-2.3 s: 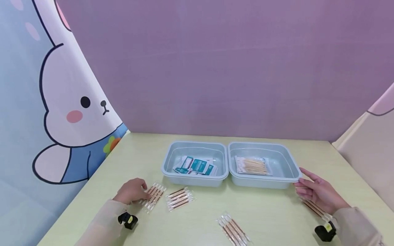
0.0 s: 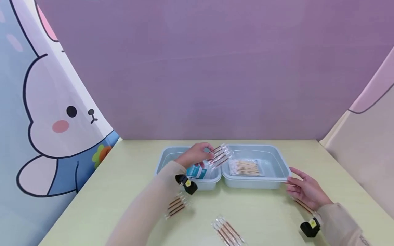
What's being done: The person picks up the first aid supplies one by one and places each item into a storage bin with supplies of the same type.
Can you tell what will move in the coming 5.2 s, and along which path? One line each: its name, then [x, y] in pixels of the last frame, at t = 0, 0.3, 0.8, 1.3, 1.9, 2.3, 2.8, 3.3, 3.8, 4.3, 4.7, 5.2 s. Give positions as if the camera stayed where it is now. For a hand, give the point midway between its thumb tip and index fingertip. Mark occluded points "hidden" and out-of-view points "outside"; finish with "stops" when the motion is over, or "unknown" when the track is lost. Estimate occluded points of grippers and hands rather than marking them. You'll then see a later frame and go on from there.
pack of brown iodine swabs: [219, 156] [229, 148] [236, 148] [240, 156] [242, 167] stops
pack of brown iodine swabs: [175, 205] [175, 205] [175, 205] [175, 205] [175, 205] [175, 205] [175, 205] [175, 205] [175, 205] [173, 205] [177, 206] [189, 203]
left hand: [214, 155] [224, 147] [231, 148] [235, 155] [236, 153] [236, 153] [208, 178] [169, 199] [165, 204] [161, 209] [168, 210] [182, 202]

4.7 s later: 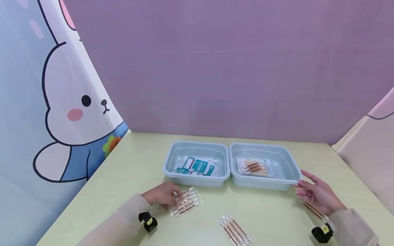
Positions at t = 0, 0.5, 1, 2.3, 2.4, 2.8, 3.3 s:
pack of brown iodine swabs: [185, 202] [199, 199] [224, 177] [252, 149] [252, 149] [252, 152] [255, 166]
left hand: [178, 204] [193, 198] [218, 175] [248, 145] [249, 144] [250, 148] unknown

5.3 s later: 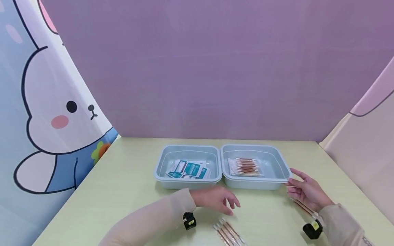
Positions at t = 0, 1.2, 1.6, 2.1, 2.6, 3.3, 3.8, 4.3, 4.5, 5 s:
pack of brown iodine swabs: [229, 233] [230, 233] [229, 234] [232, 224] [236, 208] [240, 180] [243, 162] [241, 152] [240, 150] [245, 150]
left hand: [235, 212] [220, 227] [217, 227] [221, 221] [227, 206] [229, 181] [232, 160] [233, 148] [233, 145] [237, 146]

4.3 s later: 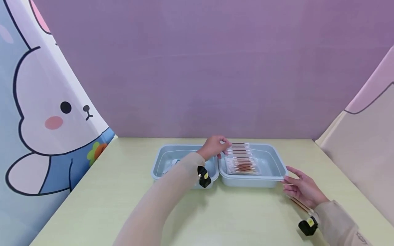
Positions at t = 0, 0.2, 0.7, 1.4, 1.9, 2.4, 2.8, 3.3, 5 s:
pack of brown iodine swabs: [238, 150] [238, 149] [242, 148] [237, 157] [241, 163] stops
left hand: [230, 147] [230, 144] [234, 145] [231, 150] [230, 146] [231, 158] [233, 174] [230, 176] [229, 176]
right hand: [284, 172] [284, 172] [282, 172] [282, 172] [283, 173] [281, 173] [288, 176] [300, 189] [307, 201]

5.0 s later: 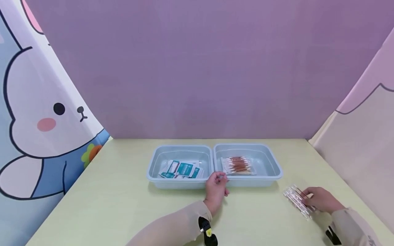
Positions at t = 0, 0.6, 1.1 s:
pack of brown iodine swabs: [299, 202] [299, 174] hidden
right hand: [301, 198] [302, 172] unknown

